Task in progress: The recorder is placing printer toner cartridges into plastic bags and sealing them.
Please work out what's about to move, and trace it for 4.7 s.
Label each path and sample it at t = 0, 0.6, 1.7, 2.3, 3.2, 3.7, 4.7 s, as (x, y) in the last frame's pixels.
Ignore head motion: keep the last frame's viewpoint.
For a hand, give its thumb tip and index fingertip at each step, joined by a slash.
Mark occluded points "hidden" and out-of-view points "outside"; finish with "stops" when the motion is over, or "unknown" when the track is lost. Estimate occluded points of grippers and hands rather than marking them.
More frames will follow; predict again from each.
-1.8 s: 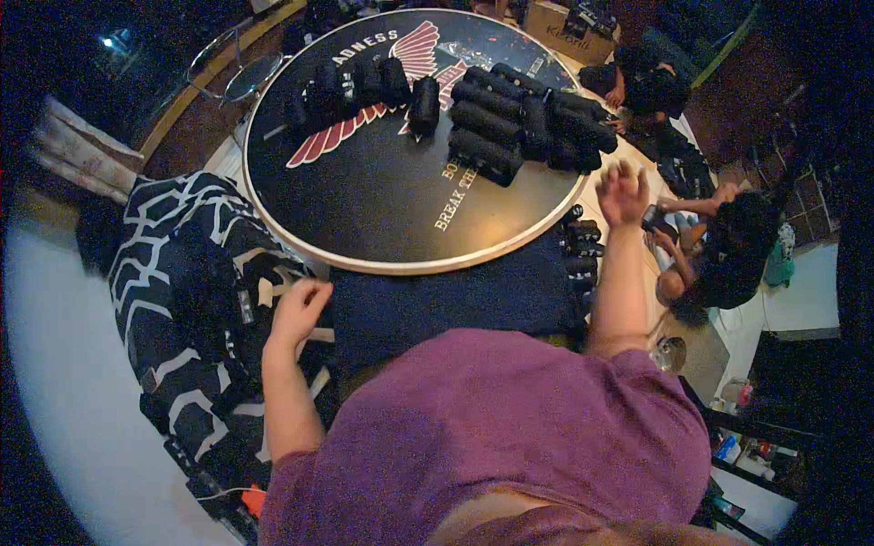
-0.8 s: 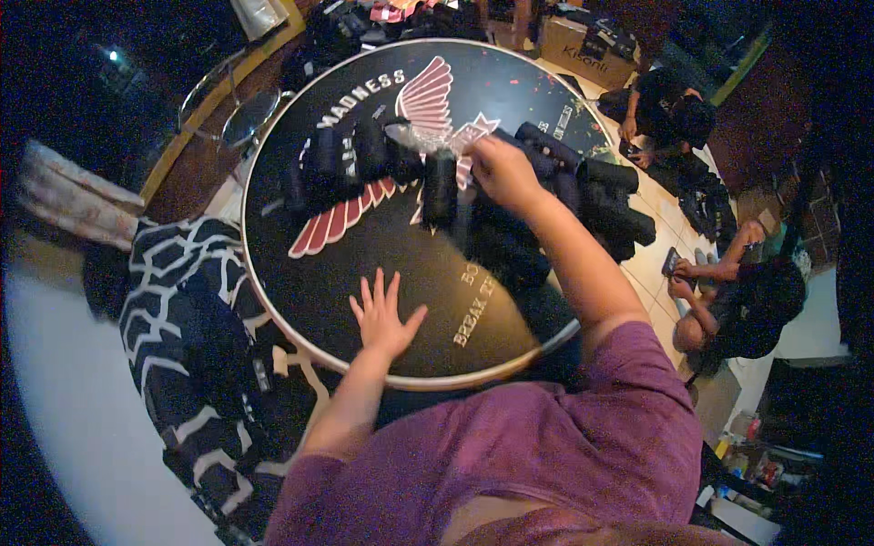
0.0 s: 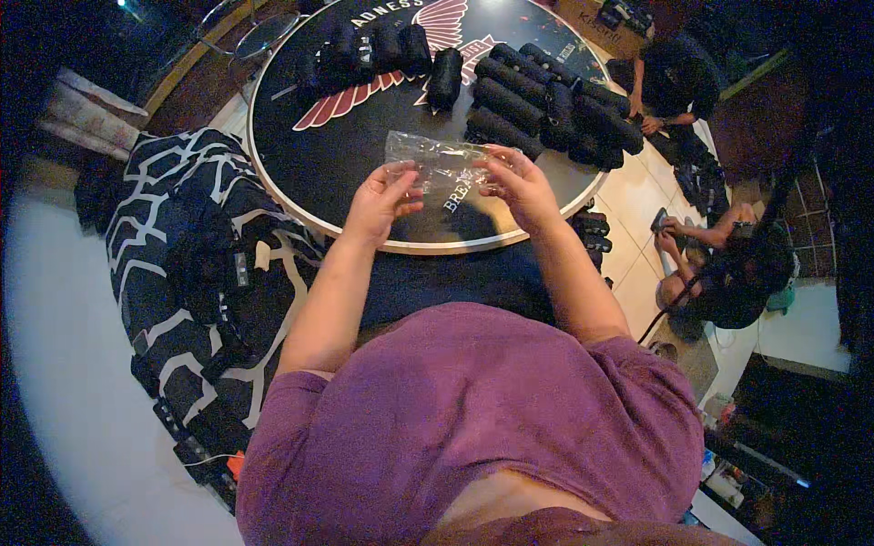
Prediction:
clear plastic bag: (437, 167) (411, 170) (433, 194) (425, 195) (405, 189) (400, 179) (394, 171)
black roll with white logos: (522, 63) (522, 63) (522, 63) (522, 63) (522, 63) (522, 63) (507, 36)
left hand: (400, 167)/(408, 161) (365, 165)/(365, 167) (393, 135)/(393, 142) (420, 186)/(421, 164) (399, 190)/(398, 161) (388, 181)/(375, 157) (428, 215)/(404, 178)
right hand: (491, 166)/(485, 146) (535, 131)/(517, 138) (452, 188)/(448, 180) (437, 179)/(442, 171) (466, 196)/(454, 183) (517, 178)/(506, 174) (504, 53)/(517, 36)

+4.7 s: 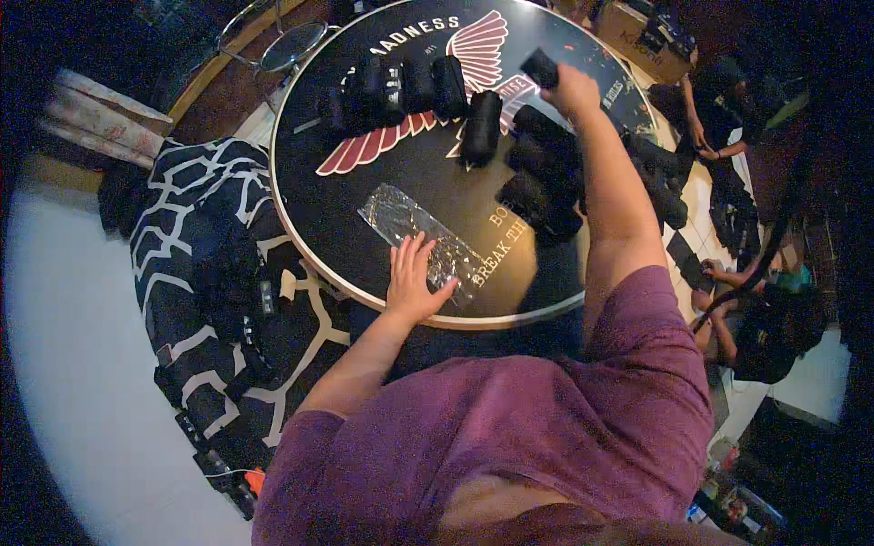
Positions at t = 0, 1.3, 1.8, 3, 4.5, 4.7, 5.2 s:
clear plastic bag: (421, 242) (418, 229) (420, 225) (406, 227) stops
black roll with white logos: (552, 76) (510, 294) (479, 298) (475, 309) (471, 286) stops
left hand: (454, 281)/(432, 240) (455, 280)/(441, 256) (445, 270)/(443, 263) (443, 267)/(443, 262) (451, 258)/(447, 253) (451, 256)/(447, 253) (455, 266)/(450, 263)
right hand: (547, 96)/(562, 75) (505, 287)/(515, 260) (474, 318)/(488, 265) (472, 328)/(484, 277) (466, 286)/(477, 254) (468, 289)/(473, 260) (466, 289)/(470, 263)

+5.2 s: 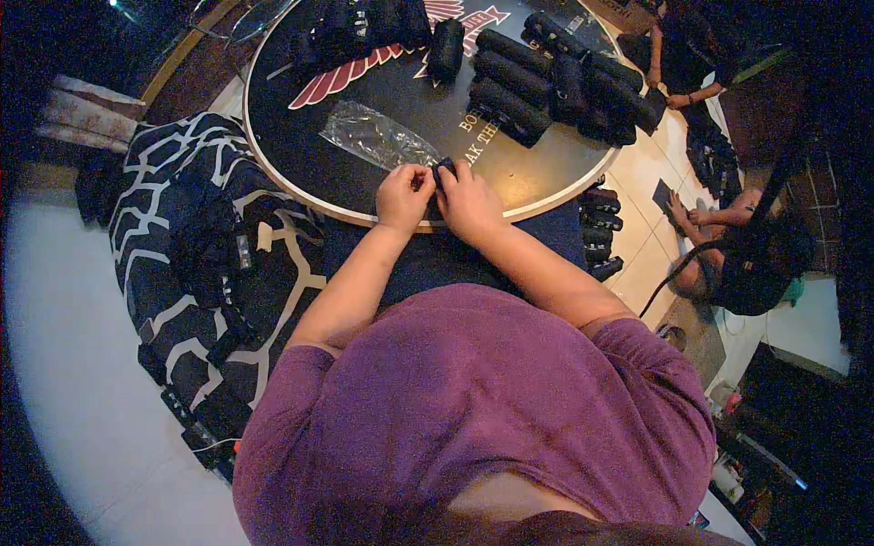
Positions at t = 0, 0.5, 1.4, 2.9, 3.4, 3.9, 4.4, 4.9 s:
clear plastic bag: (381, 139) (384, 133) (384, 130) (387, 129) (362, 112) (327, 102) (325, 97) (320, 93)
black roll with white logos: (447, 188) (448, 186) (443, 191) (440, 189) (431, 186) (413, 179) (411, 180) (405, 178)
left hand: (430, 174)/(425, 172) (440, 172)/(434, 165) (436, 166)/(431, 163) (429, 179)/(427, 168) (404, 151)/(419, 146) (374, 130)/(396, 128) (381, 141)/(409, 134) (357, 124)/(391, 123)
right hand: (443, 195)/(445, 170) (445, 194)/(459, 160) (441, 195)/(447, 170) (440, 190)/(451, 162) (430, 196)/(441, 161) (423, 229)/(423, 163) (416, 219)/(420, 150) (421, 232)/(403, 175)

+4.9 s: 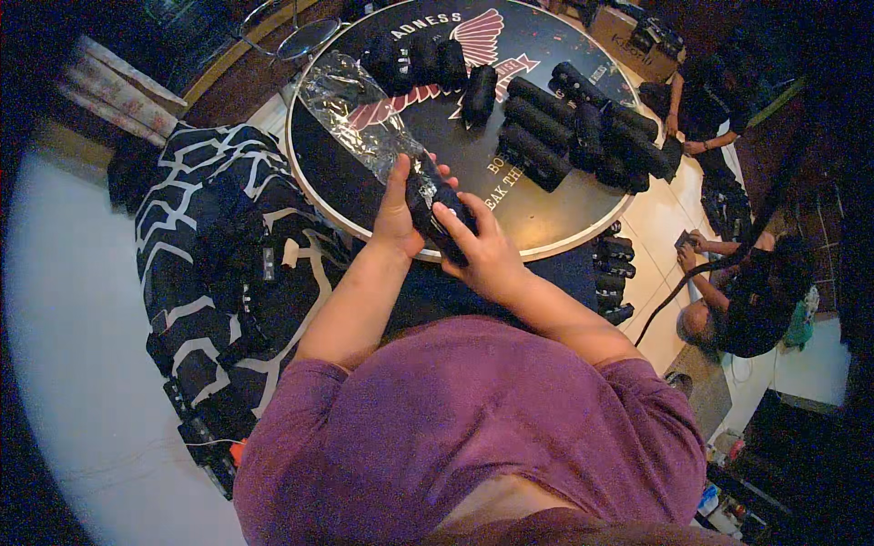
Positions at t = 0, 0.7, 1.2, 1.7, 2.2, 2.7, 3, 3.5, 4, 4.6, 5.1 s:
clear plastic bag: (369, 123) (369, 126) (371, 126) (367, 119) (366, 128) (378, 129) (388, 123) (394, 102) (386, 121) (395, 119) (410, 142)
black roll with white logos: (437, 209) (435, 210) (437, 207) (433, 209) (435, 207) (442, 207) (435, 212) (432, 177) (430, 188) (432, 170) (437, 179)
left hand: (399, 155)/(429, 158) (387, 157)/(431, 165) (392, 161)/(433, 164) (368, 163)/(424, 151) (391, 173)/(440, 173) (383, 175)/(442, 160) (392, 160)/(433, 151) (421, 165)/(448, 150) (357, 151)/(423, 132) (380, 177)/(439, 141) (370, 134)/(441, 138)
right hand: (446, 261)/(436, 206) (446, 261)/(435, 206) (444, 259)/(434, 206) (442, 255)/(444, 192) (444, 253)/(446, 200) (447, 258)/(458, 193) (468, 264)/(459, 181) (474, 232)/(466, 179) (477, 236)/(458, 179) (480, 220)/(474, 179) (486, 234)/(467, 172)

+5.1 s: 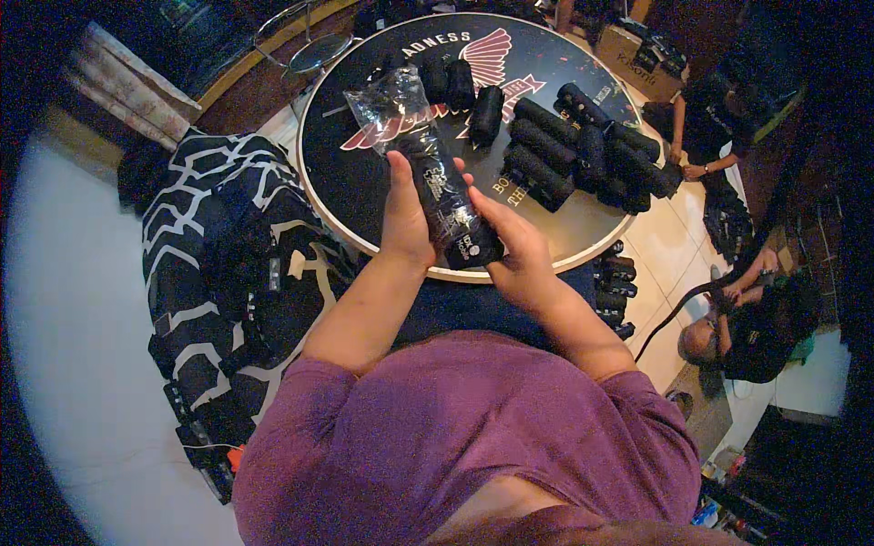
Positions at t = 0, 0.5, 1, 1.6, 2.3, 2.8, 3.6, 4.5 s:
clear plastic bag: (419, 161) (428, 167) (440, 173) (421, 191) (424, 197) (408, 190) (402, 185) (425, 188)
black roll with white logos: (444, 198) (446, 194) (452, 193) (442, 201) (442, 202) (426, 195) (408, 186) (429, 188)
left hand: (382, 152)/(449, 158) (392, 158)/(455, 163) (421, 180)/(476, 187) (391, 157)/(436, 160) (386, 154)/(431, 157) (379, 157)/(413, 156) (342, 148)/(381, 145) (367, 189)/(388, 143)
right hand: (489, 252)/(472, 192) (481, 240)/(479, 200) (486, 234)/(486, 201) (495, 238)/(480, 196) (497, 236)/(487, 203) (480, 239)/(466, 208) (499, 251)/(480, 230) (500, 228)/(499, 206)

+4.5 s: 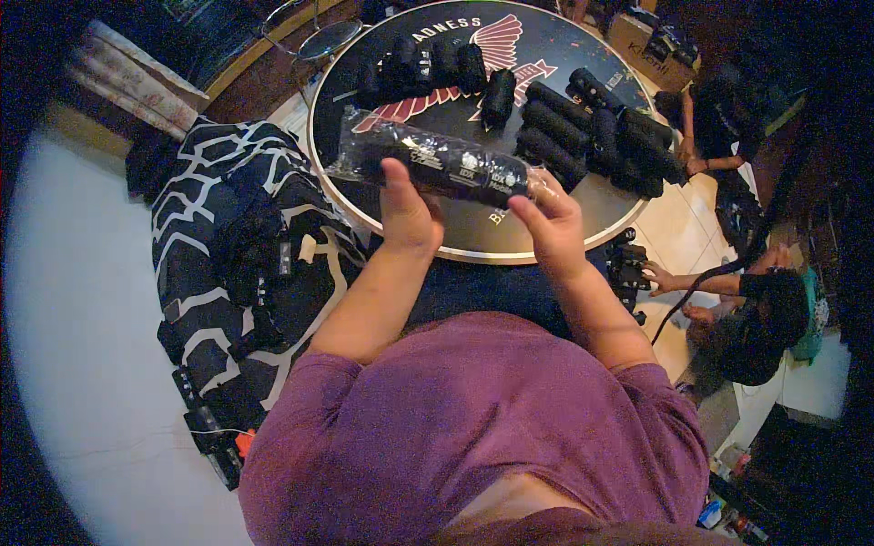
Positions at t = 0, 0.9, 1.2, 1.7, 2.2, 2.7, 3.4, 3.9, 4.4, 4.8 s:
clear plastic bag: (437, 164) (470, 178) (475, 183) (440, 188) (429, 173) (433, 185) (413, 168) (469, 197) (481, 200) (484, 199)
black roll with white logos: (441, 164) (464, 177) (466, 182) (433, 188) (416, 171) (419, 182) (396, 169) (466, 189) (473, 232) (475, 217)
left hand: (378, 163)/(399, 120) (389, 170)/(399, 147) (383, 173)/(412, 155) (386, 188)/(425, 158) (368, 157)/(402, 148) (387, 159)/(425, 156) (349, 155)/(385, 147) (403, 174)/(475, 194) (498, 237)/(474, 186) (493, 243)/(463, 184)
right hand: (513, 205)/(512, 183) (540, 186)/(533, 181) (547, 179)/(535, 176) (518, 194)/(503, 185) (544, 179)/(528, 164) (452, 239)/(456, 191) (548, 189)/(547, 171) (472, 213)/(465, 154) (502, 200)/(501, 164) (552, 138)/(518, 176)

